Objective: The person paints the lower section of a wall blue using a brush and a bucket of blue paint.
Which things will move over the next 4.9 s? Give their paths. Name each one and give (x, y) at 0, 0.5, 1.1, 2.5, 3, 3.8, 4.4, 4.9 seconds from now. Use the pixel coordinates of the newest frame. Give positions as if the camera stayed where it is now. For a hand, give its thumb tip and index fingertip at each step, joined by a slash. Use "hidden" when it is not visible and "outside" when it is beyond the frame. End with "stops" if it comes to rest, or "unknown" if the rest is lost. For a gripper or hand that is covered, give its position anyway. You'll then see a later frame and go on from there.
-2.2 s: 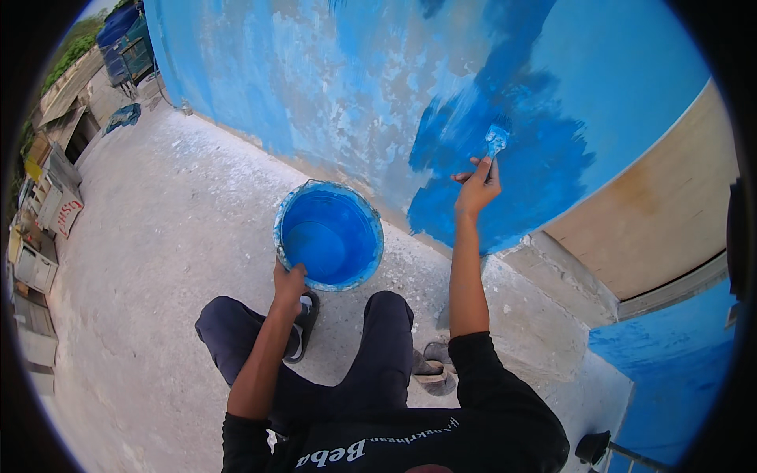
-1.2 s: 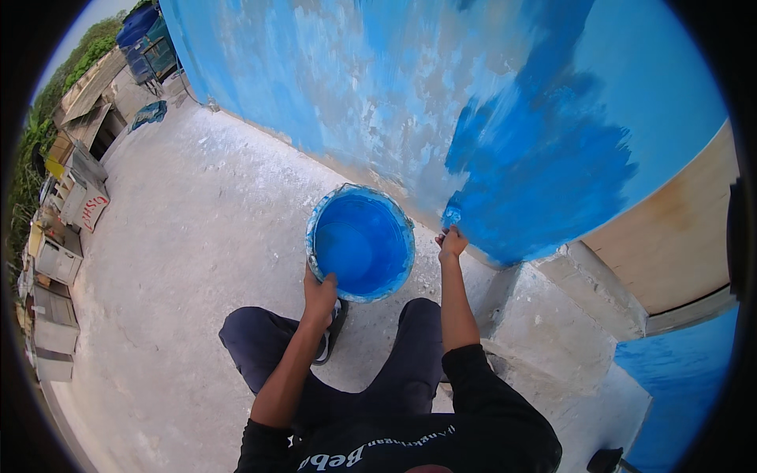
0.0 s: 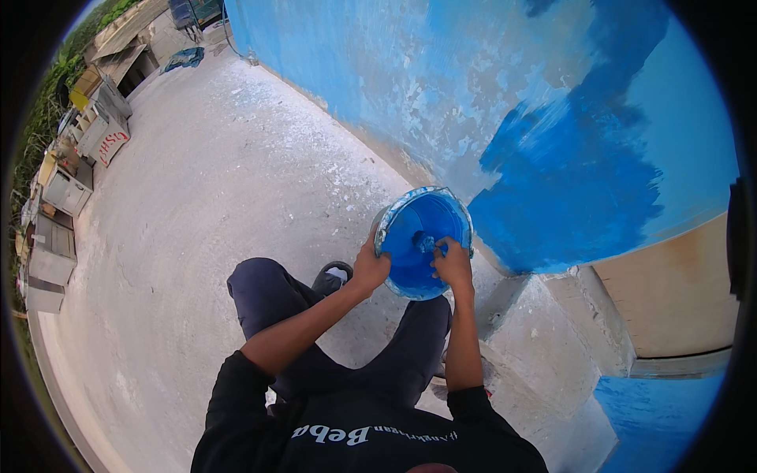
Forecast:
blue paint bucket: (423, 242) (413, 238) (423, 238) (407, 225) (393, 212) (378, 221) (409, 199) (418, 157)
blue-stained paintbrush: (428, 245) (415, 235) (425, 228) (427, 221) (487, 191) (479, 199) (454, 231) (483, 207)
left hand: (384, 255)/(380, 227) (378, 254)/(364, 222) (379, 251)/(377, 217) (372, 244)/(370, 221) (363, 242)/(353, 221) (348, 251)/(340, 232) (380, 220)/(378, 207) (366, 164)/(371, 152)
right hand: (437, 252)/(436, 248) (428, 240)/(426, 237) (428, 244)/(430, 238) (435, 234)/(431, 235) (484, 213)/(481, 209) (480, 207)/(469, 207) (452, 236)/(448, 234) (480, 220)/(475, 214)

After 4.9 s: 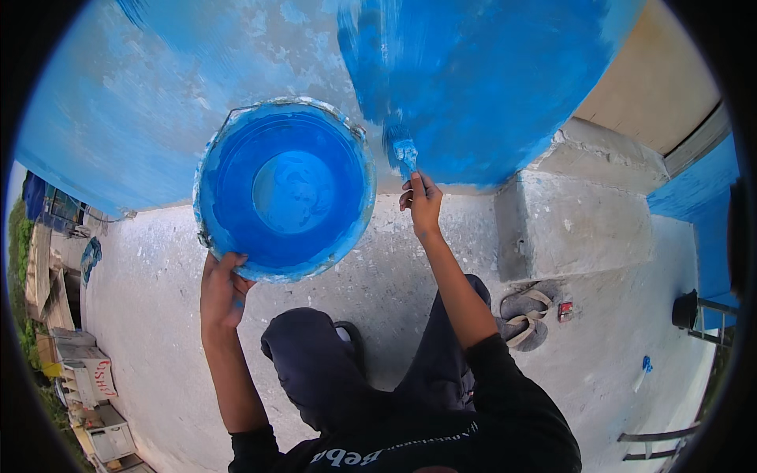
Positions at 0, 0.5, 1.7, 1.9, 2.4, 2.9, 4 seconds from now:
blue paint bucket: (285, 189) (301, 261) (337, 260) (336, 271) (336, 282) (339, 269) (323, 264)
blue-stained paintbrush: (407, 158) (398, 176) (398, 164) (396, 189) (390, 129) (406, 167) (384, 126)
left hand: (241, 256)/(240, 234) (275, 301)/(271, 284) (300, 288)/(301, 271) (301, 304)/(301, 285) (305, 313)/(301, 298) (307, 303)/(303, 287) (281, 267)/(287, 257)
right hand: (416, 175)/(406, 173) (405, 184)/(398, 189) (406, 180)/(401, 176) (401, 205)/(397, 205) (399, 155)/(390, 154) (414, 179)/(405, 182) (389, 152)/(383, 146)

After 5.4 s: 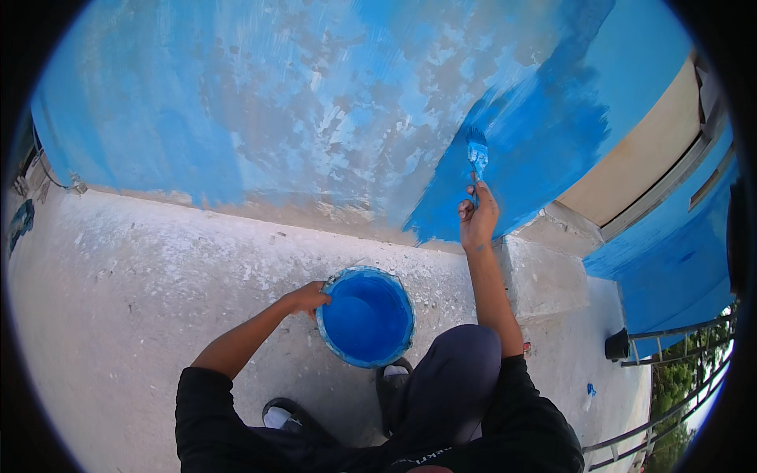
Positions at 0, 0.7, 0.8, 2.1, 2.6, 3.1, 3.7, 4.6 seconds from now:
blue-stained paintbrush: (477, 160) (455, 184) (443, 197) (445, 200) (423, 216) (408, 239) (415, 233) (419, 234)
right hand: (480, 185)/(472, 178) (455, 207)/(445, 205) (447, 214)/(437, 213) (445, 220)/(438, 214) (429, 225)/(421, 226) (413, 245)/(408, 246) (416, 244)/(415, 240) (422, 248)/(423, 240)

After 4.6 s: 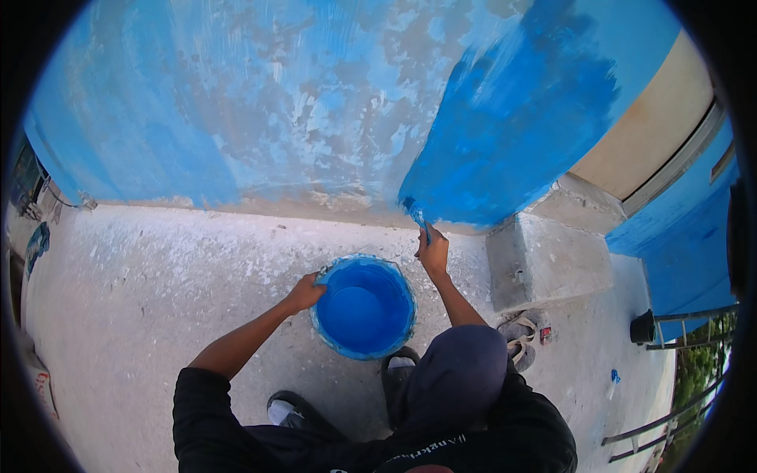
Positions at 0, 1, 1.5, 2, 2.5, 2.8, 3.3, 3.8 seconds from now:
blue paint bucket: (362, 306) (361, 308) (360, 308) (363, 308) (365, 310) (353, 293) (330, 261) (334, 267)
blue-stained paintbrush: (419, 216) (413, 218) (434, 183) (408, 230) (435, 156) (413, 207) (354, 271) (341, 271)
left hand: (324, 288)/(328, 281) (323, 289)/(326, 285) (321, 290)/(324, 285) (323, 288)/(326, 284) (327, 296)/(333, 289) (310, 278)/(315, 268) (286, 251)/(288, 238) (298, 254)/(298, 239)
right hand: (423, 231)/(424, 222) (416, 233)/(413, 233) (439, 203)/(428, 204) (414, 238)/(410, 240) (442, 180)/(431, 177) (422, 219)/(416, 219) (362, 264)/(362, 263) (349, 273)/(348, 269)

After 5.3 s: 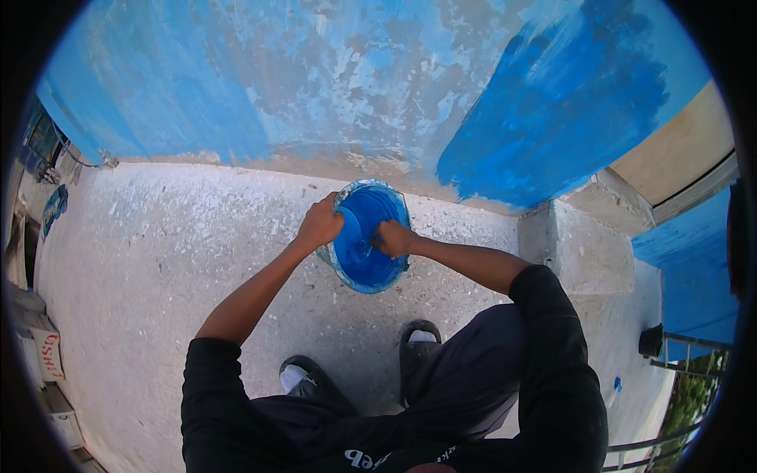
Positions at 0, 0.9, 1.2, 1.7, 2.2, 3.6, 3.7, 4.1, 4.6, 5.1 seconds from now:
blue-stained paintbrush: (368, 245) (366, 243) (368, 240) (356, 217) (364, 217) (349, 238) (354, 230) (366, 228) (368, 226) (390, 256)
left hand: (337, 214)/(336, 194) (341, 215)/(341, 195) (342, 216)/(342, 196) (342, 216)/(345, 196) (344, 220)/(350, 200) (340, 220)/(343, 198) (342, 220)/(345, 198) (341, 218)/(343, 195) (341, 220)/(343, 197) (353, 224)/(358, 199)
right hand: (377, 244)/(376, 244) (377, 238)/(377, 242) (376, 239)/(377, 241) (366, 227)/(366, 222) (372, 228)/(364, 217) (363, 244)/(357, 237) (365, 239)/(359, 232) (385, 236)/(385, 237) (383, 234)/(384, 230) (390, 246)/(391, 245)

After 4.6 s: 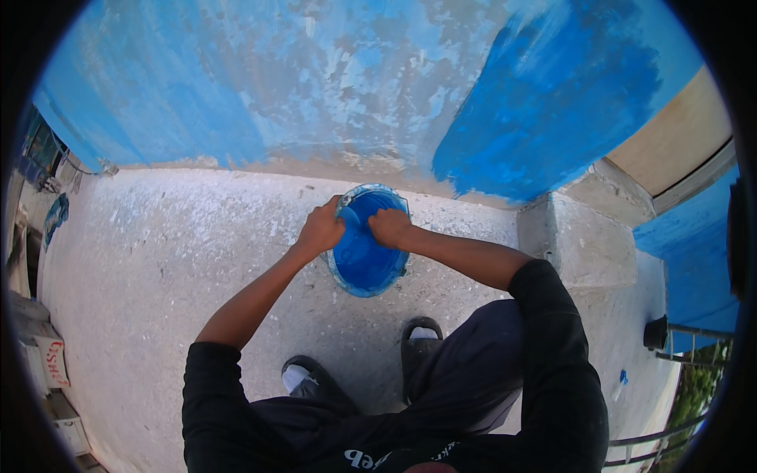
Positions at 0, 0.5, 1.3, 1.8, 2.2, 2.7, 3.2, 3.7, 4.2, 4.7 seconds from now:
blue paint bucket: (368, 240) (375, 245) (376, 244) (372, 242) (369, 238) (365, 215) (402, 199) (426, 166) (444, 149) (430, 151)
blue-stained paintbrush: (365, 225) (388, 254) (364, 270) (359, 249) (360, 256) (391, 201) (443, 193) (534, 89) hidden outside
left hand: (338, 219)/(340, 197) (349, 223)/(354, 198) (351, 221)/(356, 199) (347, 219)/(348, 200) (335, 218)/(332, 198) (315, 216)/(319, 196) (341, 199)/(344, 170) (357, 159)/(353, 131) (370, 144)/(363, 110) (357, 145)/(352, 110)
right hand: (380, 232)/(382, 228) (388, 244)/(389, 243) (367, 269)/(379, 267) (369, 244)/(372, 246) (373, 248)/(373, 252) (428, 209)/(415, 205) (480, 198)/(472, 204) (589, 85)/(570, 99) unknown

